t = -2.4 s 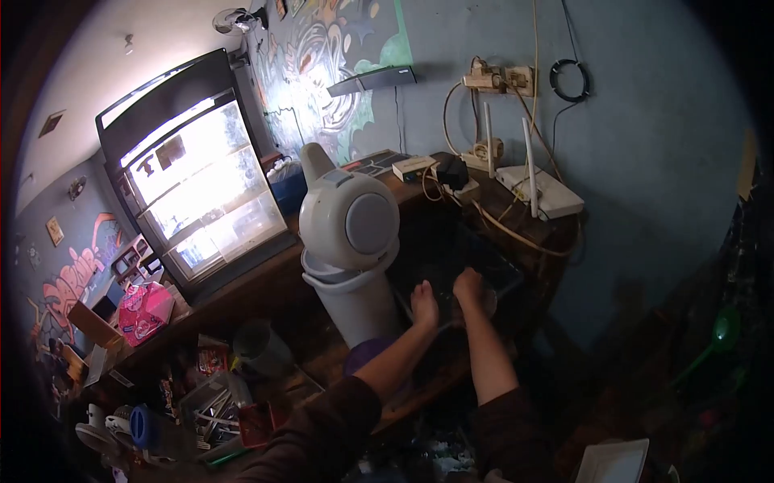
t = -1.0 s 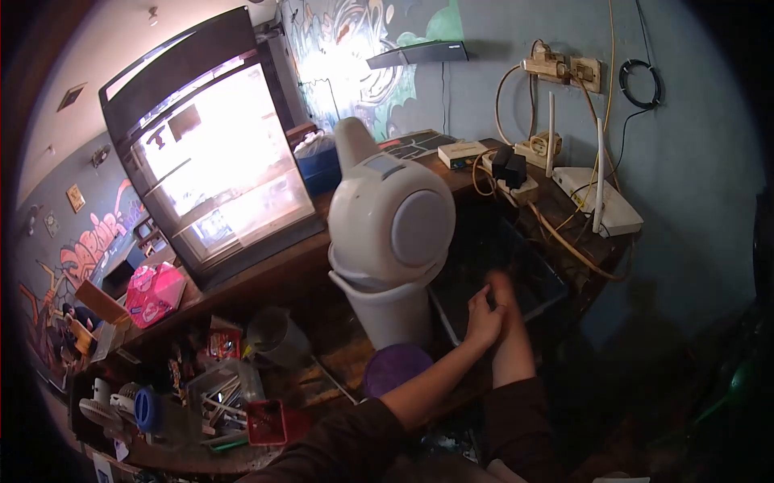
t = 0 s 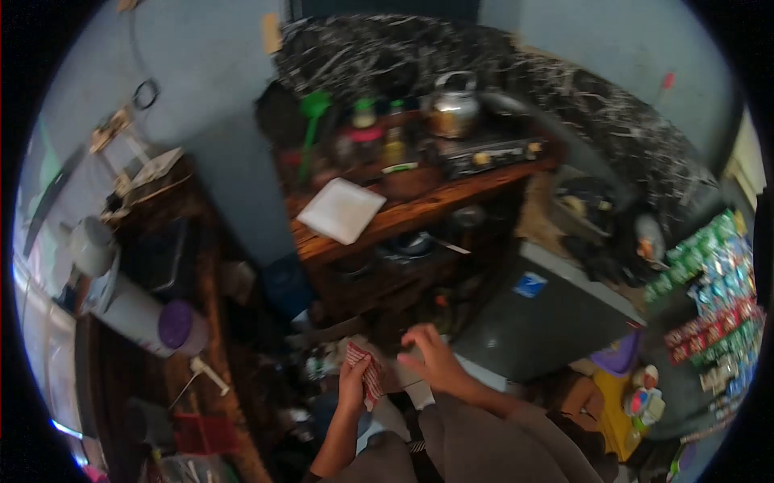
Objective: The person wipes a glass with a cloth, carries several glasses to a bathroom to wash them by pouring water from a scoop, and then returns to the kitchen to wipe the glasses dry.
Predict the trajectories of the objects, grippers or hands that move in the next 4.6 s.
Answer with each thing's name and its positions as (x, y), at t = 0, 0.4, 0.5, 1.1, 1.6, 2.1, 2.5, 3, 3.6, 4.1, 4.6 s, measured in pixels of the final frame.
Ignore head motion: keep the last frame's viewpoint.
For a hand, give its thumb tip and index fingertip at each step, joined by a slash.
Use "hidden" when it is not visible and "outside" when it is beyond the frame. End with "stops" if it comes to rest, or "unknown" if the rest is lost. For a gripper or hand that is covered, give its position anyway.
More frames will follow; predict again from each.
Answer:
red-striped white cloth: (365, 372) (606, 392) (625, 405) (650, 447) outside outside outside hidden hidden hidden hidden
left hand: (371, 361)/(369, 348) (576, 388)/(576, 385) (596, 394)/(594, 392) (622, 437)/(624, 434) outside outside outside unknown
right hand: (399, 362)/(407, 342) (583, 410)/(585, 408) (616, 419)/(616, 418) (625, 470)/(624, 476) outside outside outside unknown

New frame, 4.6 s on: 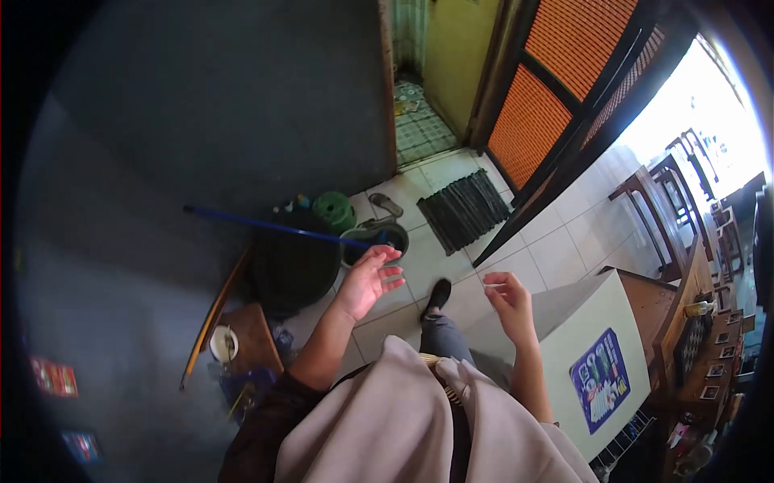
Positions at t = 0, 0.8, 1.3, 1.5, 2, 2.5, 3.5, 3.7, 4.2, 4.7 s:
purple plastic water scoop: hidden hidden (315, 80) (315, 80) (315, 80) (315, 80) (316, 90) (317, 86) (327, 60) (369, 51)
left hand: (377, 254)/(384, 249) (414, 80)/(415, 82) (432, 20)/(432, 21) (414, 19)/(414, 21) (352, 36)/(350, 38) (318, 77)/(313, 77) (310, 83)/(304, 82) (310, 82)/(304, 82) (367, 106)/(358, 102) (369, 108)/(359, 106)
right hand: (491, 287)/(490, 278) (485, 70)/(483, 71) (474, 42)/(473, 43) (458, 35)/(457, 37) (413, 29)/(411, 30) (337, 66)/(334, 65) (314, 89)/(313, 86) (322, 85)/(321, 83) (330, 62)/(332, 63) (376, 55)/(376, 56)

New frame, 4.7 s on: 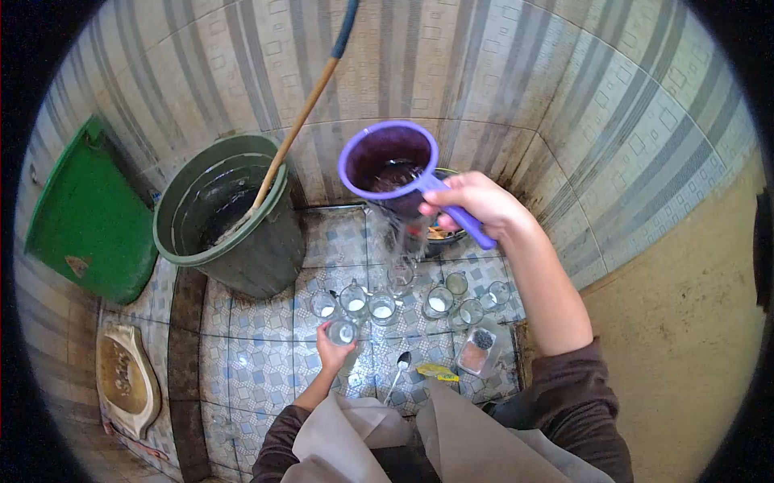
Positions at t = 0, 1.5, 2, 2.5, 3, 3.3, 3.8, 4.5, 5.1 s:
purple plastic water scoop: (393, 169) (557, 233) (554, 223) (552, 212) (546, 189) (315, 127) (196, 225) (465, 215) (515, 221)
clear glass mug: (342, 333) (485, 268) (493, 255) (490, 270) (471, 280) (395, 273) (317, 281) (436, 268) (463, 281)
left hand: (354, 341)/(329, 323) (482, 239)/(497, 246) (505, 269)/(494, 239) (506, 258)/(495, 253) (480, 250)/(484, 262) (386, 241)/(407, 257) (292, 254)/(317, 263) (435, 243)/(450, 253) (477, 271)/(464, 258)
right hand: (429, 196)/(430, 201) (571, 255)/(576, 247) unknown

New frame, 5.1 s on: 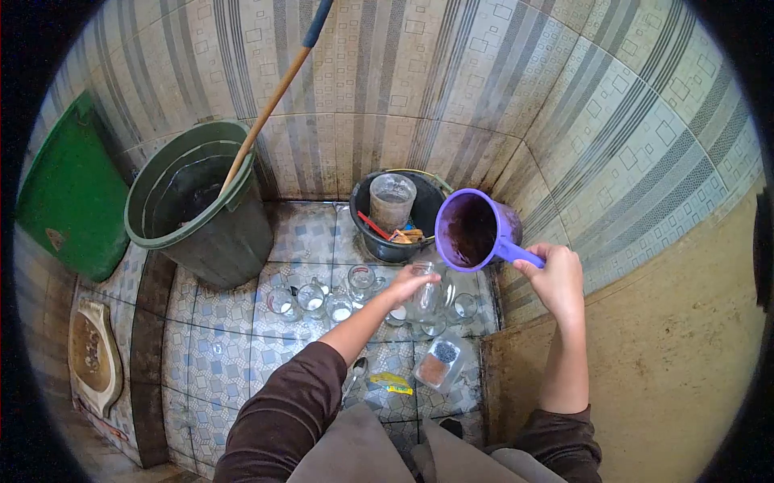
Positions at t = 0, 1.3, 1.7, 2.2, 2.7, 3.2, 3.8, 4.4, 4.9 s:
purple plastic water scoop: (476, 231) (241, 282) (265, 268) (270, 265) (376, 141) (349, 117) (171, 211) (295, 170) (454, 223)
clear glass mug: (424, 290) (184, 395) stops
clear glass mug: (282, 302) (282, 302) (282, 302) (280, 299) (380, 309) (406, 289) (261, 271) (341, 261) (411, 277)
left hand: (439, 281)/(428, 266) (189, 385)/(177, 406) (273, 335)/(247, 317) (291, 312)/(271, 289) (401, 300)/(402, 285) (410, 256)/(421, 284) (255, 241)/(283, 249) (331, 231)/(362, 249) (405, 251)/(423, 263)
right hand: (520, 264)/(531, 256) (295, 295)/(304, 291) (310, 297)/(316, 285) (306, 309)/(310, 301) (435, 206)/(446, 198) (401, 176)/(415, 167) (193, 207)/(201, 202) (364, 198)/(375, 186) (495, 262)/(506, 255)

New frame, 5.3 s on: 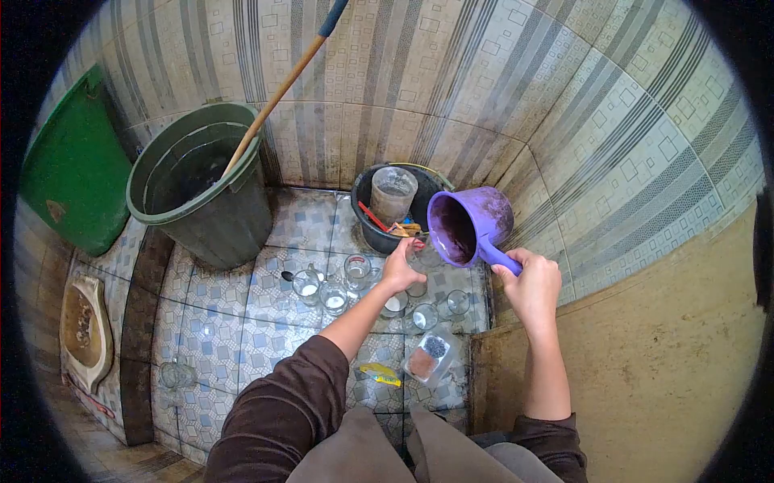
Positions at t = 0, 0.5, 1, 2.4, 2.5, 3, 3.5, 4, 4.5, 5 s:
purple plastic water scoop: (468, 226) (460, 225) (463, 223) (171, 188) (175, 193) (167, 154) (289, 169) (400, 237) (490, 242) (509, 266)
clear glass mug: (422, 257) (410, 272) (429, 262) (184, 416) (183, 419) (179, 417) stops
clear glass mug: (307, 284) (307, 284) (307, 284) (307, 284) (307, 284) (307, 284) (306, 289) (307, 278) (423, 255) (448, 284)
left hand: (426, 278)/(416, 241) (400, 243)/(423, 259) (432, 282)/(423, 245) (200, 411)/(180, 412) (196, 415)/(176, 418) (191, 416)/(170, 422) (302, 313)/(283, 283) (314, 293)/(298, 264) (431, 272)/(425, 243) (447, 251)/(466, 272)
right hand: (500, 266)/(511, 259) (502, 270)/(513, 265) (500, 283)/(507, 272) (194, 191)/(193, 179) (196, 194)/(197, 185) (191, 146)/(197, 150) (364, 178)/(360, 186) (468, 268)/(469, 269) (524, 279)/(530, 280) (543, 299)/(547, 300)

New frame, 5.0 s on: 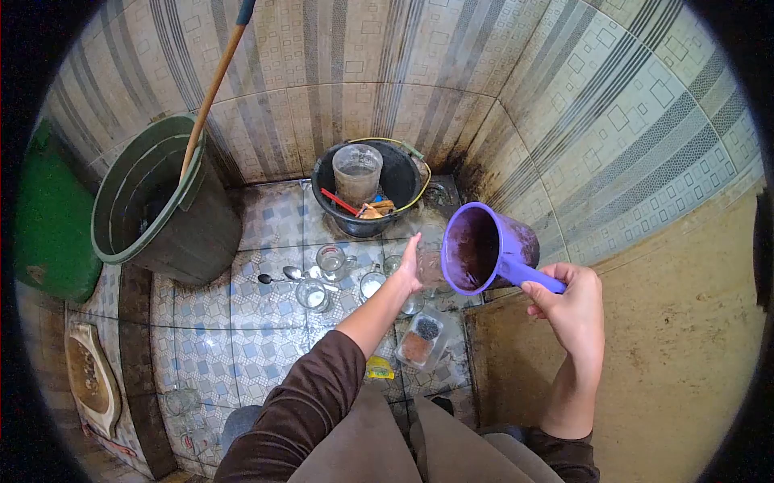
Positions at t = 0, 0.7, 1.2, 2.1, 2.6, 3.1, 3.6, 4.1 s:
purple plastic water scoop: (486, 249) (493, 231) (484, 232) (140, 122) (117, 216) (205, 205) (435, 207) (441, 198)
clear glass mug: (429, 263) (435, 257) (425, 267) (301, 251) (249, 265) (312, 264) (404, 262) (412, 282)
left hand: (421, 230)/(446, 247) (433, 281)/(428, 240) (433, 261)/(428, 252) (280, 228)/(309, 236) (217, 236)/(251, 245) (293, 234)/(317, 245) (412, 262)/(399, 245) (420, 268)/(405, 256)
right hand: (531, 285)/(537, 285) (531, 281)/(539, 276) (526, 289)/(534, 283) (201, 183)/(206, 165) (130, 209)/(137, 204) (287, 248)/(288, 220) (493, 297)/(496, 274) (494, 296)/(496, 273)

